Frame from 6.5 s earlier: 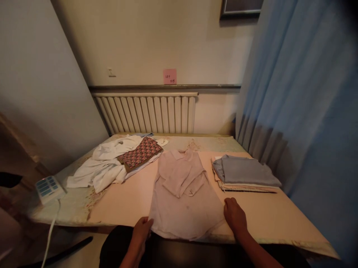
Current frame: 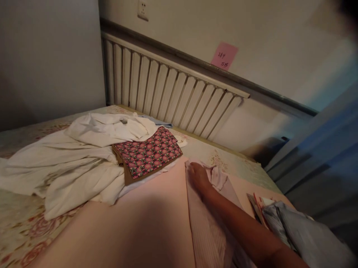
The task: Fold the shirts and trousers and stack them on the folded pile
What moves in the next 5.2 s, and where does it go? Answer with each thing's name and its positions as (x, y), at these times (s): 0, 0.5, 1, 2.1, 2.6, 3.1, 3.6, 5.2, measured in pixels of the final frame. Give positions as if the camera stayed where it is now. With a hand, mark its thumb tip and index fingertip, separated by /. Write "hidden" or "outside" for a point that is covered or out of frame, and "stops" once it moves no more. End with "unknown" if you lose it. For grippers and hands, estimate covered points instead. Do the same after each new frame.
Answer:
pale pink collared shirt: (215, 220) (218, 215) (225, 239) (240, 267) (239, 266) outside outside outside
right hand: (192, 168)/(189, 165) (179, 177)/(182, 168) (234, 223)/(228, 206) outside outside unknown

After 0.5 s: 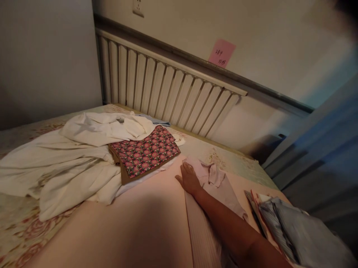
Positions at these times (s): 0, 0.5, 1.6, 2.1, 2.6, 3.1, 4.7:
pale pink collared shirt: (215, 212) (222, 236) (236, 262) (235, 262) outside outside (230, 267)
right hand: (177, 176)/(180, 167) (231, 220)/(225, 204) outside outside unknown

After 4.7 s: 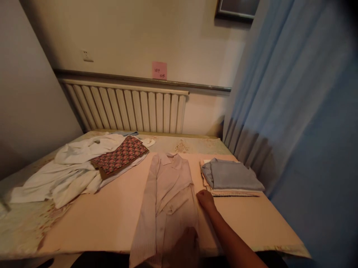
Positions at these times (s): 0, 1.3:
left hand: (194, 240)/(197, 240) (176, 246)/(181, 230)
right hand: (198, 192)/(198, 195) (183, 180)/(181, 179)

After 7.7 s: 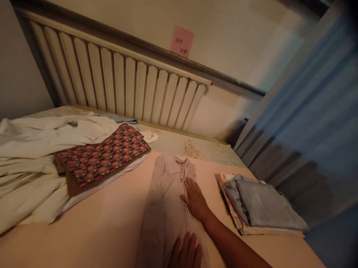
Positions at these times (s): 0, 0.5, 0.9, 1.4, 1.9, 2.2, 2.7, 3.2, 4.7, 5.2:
pale pink collared shirt: (175, 216) (175, 218) (177, 235) (184, 267) (180, 257) (180, 264) (180, 265) (180, 261) (185, 246) outside
left hand: (199, 257)/(199, 247) outside/(203, 249) outside outside outside outside outside outside outside outside
right hand: (182, 196)/(183, 181) (197, 207)/(196, 192) outside/(203, 250) outside outside outside outside outside outside outside

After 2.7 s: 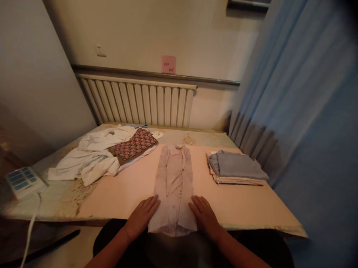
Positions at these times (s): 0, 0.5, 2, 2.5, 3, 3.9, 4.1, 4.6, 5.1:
pale pink collared shirt: (174, 189) (174, 188) (175, 180) (176, 189) stops
left hand: (148, 210)/(161, 201) (155, 210)/(167, 197) (165, 196)/(165, 195) (163, 206)/(165, 206) (161, 192)/(161, 195) (165, 192)/(168, 182) (174, 197)/(177, 188) (173, 198)/(174, 187) (172, 197)/(173, 187)
right hand: (198, 212)/(189, 205) (195, 206)/(184, 198) (187, 192)/(187, 197) (191, 205)/(192, 207) (192, 194)/(194, 195) (195, 189)/(192, 181) (181, 199)/(178, 190) (180, 203)/(179, 190) (181, 202)/(180, 191)

